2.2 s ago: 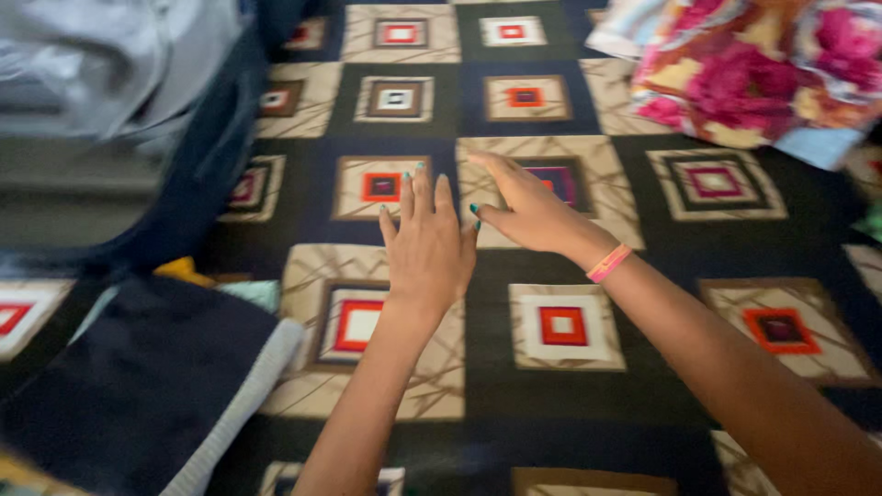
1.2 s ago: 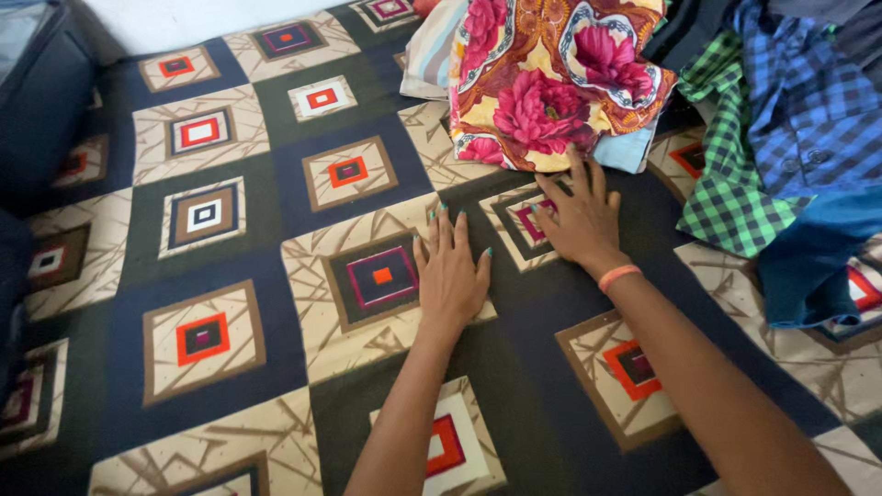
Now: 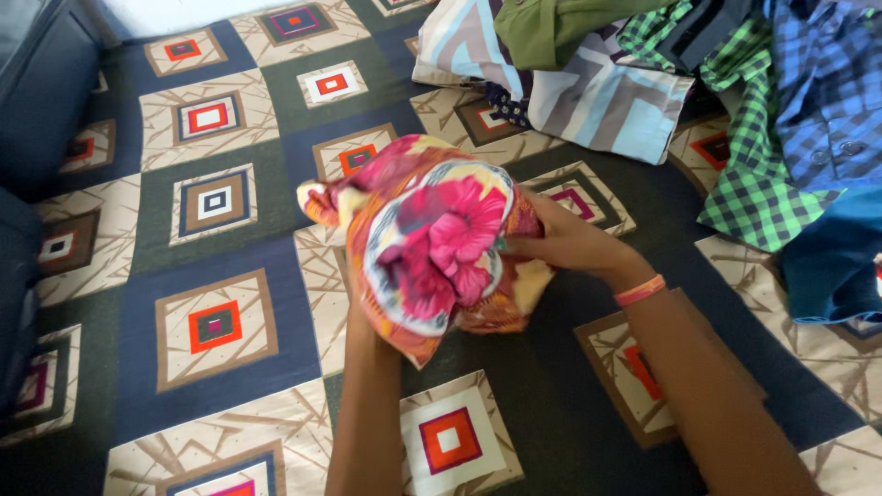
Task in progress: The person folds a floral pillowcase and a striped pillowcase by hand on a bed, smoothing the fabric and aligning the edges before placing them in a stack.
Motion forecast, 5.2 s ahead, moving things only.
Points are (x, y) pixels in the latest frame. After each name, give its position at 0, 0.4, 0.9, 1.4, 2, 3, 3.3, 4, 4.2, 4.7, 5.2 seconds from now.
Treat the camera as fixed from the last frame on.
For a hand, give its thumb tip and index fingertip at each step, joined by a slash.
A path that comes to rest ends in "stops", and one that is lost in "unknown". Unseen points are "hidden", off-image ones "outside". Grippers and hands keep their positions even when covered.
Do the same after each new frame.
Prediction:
pink floral pillowcase: (434, 245) (479, 187) (469, 200) (482, 217) (482, 248) (557, 268) (563, 269) (550, 280) (558, 270) (515, 280) (512, 275)
left hand: (362, 211)/(388, 187) (292, 191)/(289, 165) (501, 240)/(442, 241) (404, 190)/(405, 171) (425, 201)/(389, 145) (487, 240)/(488, 209) (516, 266)/(509, 249) (466, 231)/(438, 214) (452, 230)/(446, 227) (431, 207)/(411, 183) (467, 238)/(437, 186)
right hand: (509, 248)/(505, 182) (624, 115)/(578, 121) (556, 188)/(541, 162) (579, 152)/(564, 139) (522, 249)/(509, 236) (576, 173)/(563, 168) (580, 169)/(566, 167) (606, 173)/(629, 168) (631, 165)/(630, 150) (585, 191)/(603, 145) (584, 162)/(579, 142)

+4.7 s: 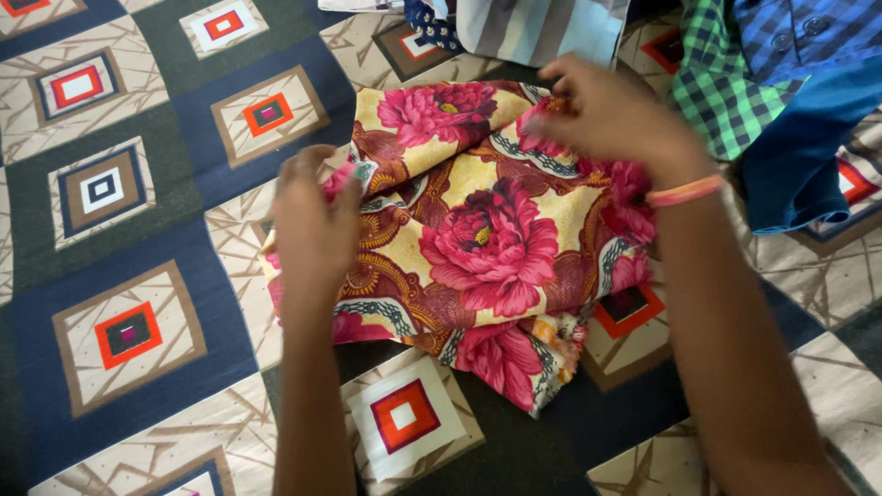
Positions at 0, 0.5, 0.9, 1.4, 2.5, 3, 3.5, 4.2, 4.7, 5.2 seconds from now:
pink floral pillowcase: (475, 237) (471, 230) (471, 228) (501, 250) (432, 218) (440, 225) (454, 218) (459, 214) (444, 213) (450, 212)
left hand: (355, 173)/(327, 147) (407, 204)/(363, 146) (305, 213)/(298, 205) (448, 242)/(464, 196) (195, 158)/(226, 130) (294, 161)/(253, 141) (370, 297)/(363, 205) (391, 200)/(396, 154) (396, 224)/(385, 142) (373, 222)/(397, 190)
right hand: (535, 134)/(552, 77) (531, 100)/(523, 75) (517, 127)/(520, 86) (439, 228)/(394, 178) (484, 232)/(466, 143) (446, 133)/(449, 123) (507, 113)/(482, 68) (502, 121)/(487, 69) (514, 118)/(485, 40) (520, 54)/(516, 29)

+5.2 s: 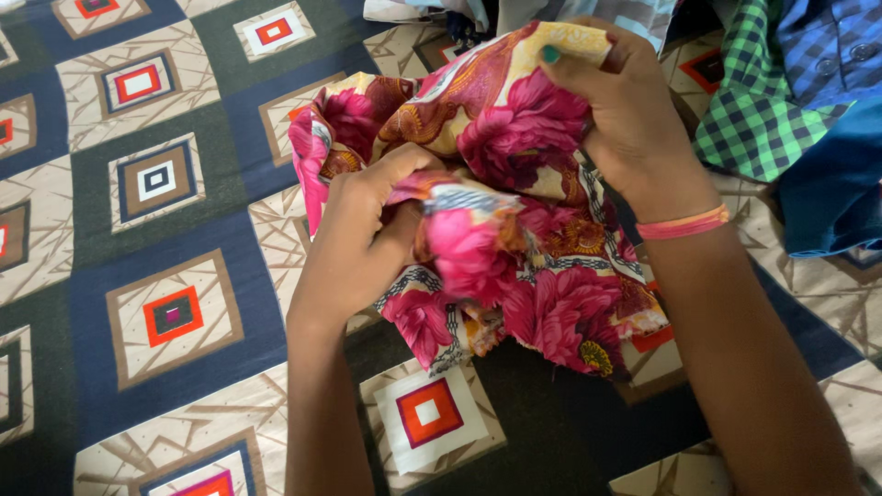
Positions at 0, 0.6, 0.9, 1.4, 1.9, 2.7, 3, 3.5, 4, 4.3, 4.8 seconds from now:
pink floral pillowcase: (482, 207) (462, 224) (409, 226) outside (288, 230) (297, 273) (316, 268) (323, 255) (328, 254) (323, 257) (328, 251)
left hand: (411, 211)/(435, 182) (276, 211)/(248, 211) (163, 274)/(108, 242) outside (47, 444)/(31, 412) outside (36, 381)/outside (167, 248)/(132, 219) (160, 237)/(150, 236) (132, 195)/(157, 193) outside
right hand: (554, 62)/(551, 39) (634, 15)/outside outside outside (595, 215)/(584, 205) (579, 216)/(596, 210) (545, 191)/(571, 161) (388, 193)/(386, 143) (404, 142)/(408, 100) stops

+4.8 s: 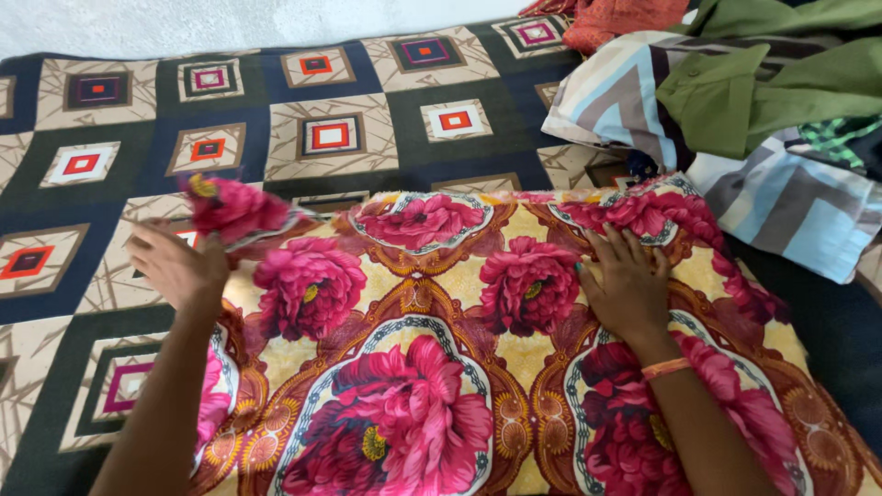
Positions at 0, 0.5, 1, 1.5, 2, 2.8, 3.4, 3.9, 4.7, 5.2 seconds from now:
pink floral pillowcase: (475, 344) (475, 349) (467, 348) (466, 380) (470, 389) (462, 292) (457, 280) (457, 276) (452, 276) (458, 295)
left hand: (208, 240)/(158, 226) (225, 302)/(178, 307) (189, 415)/(172, 421) outside outside (251, 236)/(247, 226) (239, 230)/(189, 224) (206, 248)/(178, 248) (154, 361)/(191, 331) (248, 338)/(261, 315)
right hand: (581, 269)/(592, 231) (588, 283)/(607, 241) (633, 362)/(643, 309) (667, 488)/(679, 455) (725, 463)/(701, 449) (719, 218)/(709, 208) (686, 222)/(700, 209) (719, 206)/(727, 199) (731, 338)/(718, 320) (587, 325)/(604, 305)

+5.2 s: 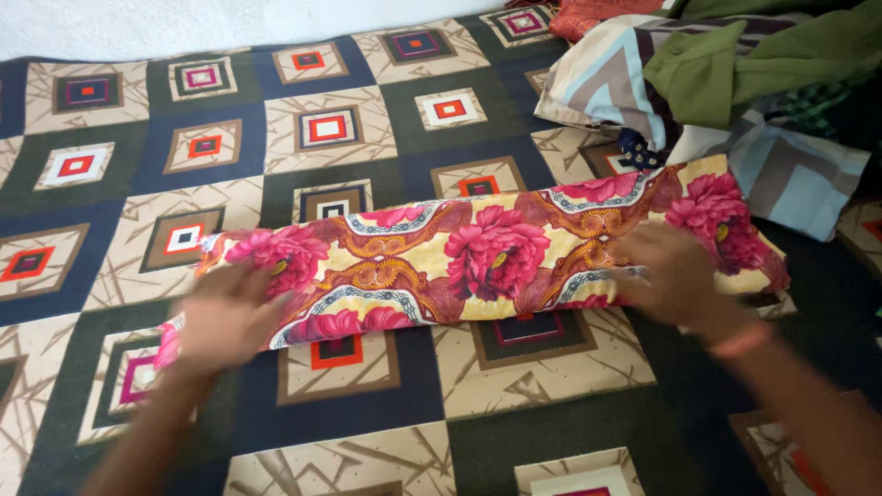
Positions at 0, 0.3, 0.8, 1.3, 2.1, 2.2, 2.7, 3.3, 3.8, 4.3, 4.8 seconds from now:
pink floral pillowcase: (475, 258) (478, 256) (476, 254) (475, 255) (501, 280) stops
left hand: (278, 309)/(288, 288) (437, 276)/(423, 231) (289, 272)/(262, 242) (231, 318)/(177, 338) (372, 292)/(355, 250) (396, 291)/(377, 256) (190, 332)/(158, 378) (171, 335)/(148, 314) (372, 283)/(354, 240) (360, 279)/(337, 243) (404, 287)/(397, 258)
right hand: (601, 276)/(616, 257) (477, 277)/(476, 227) (682, 230)/(699, 188) (727, 230)/(760, 248) (574, 239)/(585, 208) (554, 271)/(552, 220) (558, 270)/(557, 219) (557, 268)/(558, 218) (573, 263)/(570, 216) (583, 202)/(586, 196) (530, 237)/(525, 222)

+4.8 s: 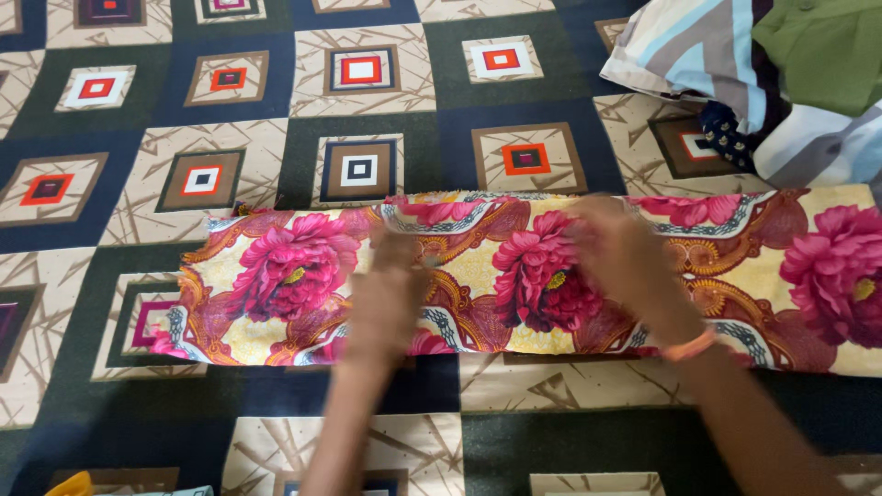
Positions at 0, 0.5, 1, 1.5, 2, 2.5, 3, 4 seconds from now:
pink floral pillowcase: (535, 276) (530, 273) (530, 279) (531, 285) (540, 287) (529, 278) (523, 298) (421, 291)
left hand: (422, 276)/(417, 242) (480, 292)/(464, 239) (473, 299)/(465, 255) (529, 354)/(512, 302) (534, 363)/(522, 311) (530, 364)/(522, 306) (517, 353)/(511, 315) (457, 297)/(444, 263)
right hand: (570, 236)/(566, 218) (600, 263)/(590, 212) (646, 288)/(650, 240) (802, 293)/(842, 258) (738, 310)/(749, 266) (844, 299)/outside (736, 284)/(762, 267) (591, 261)/(592, 246)

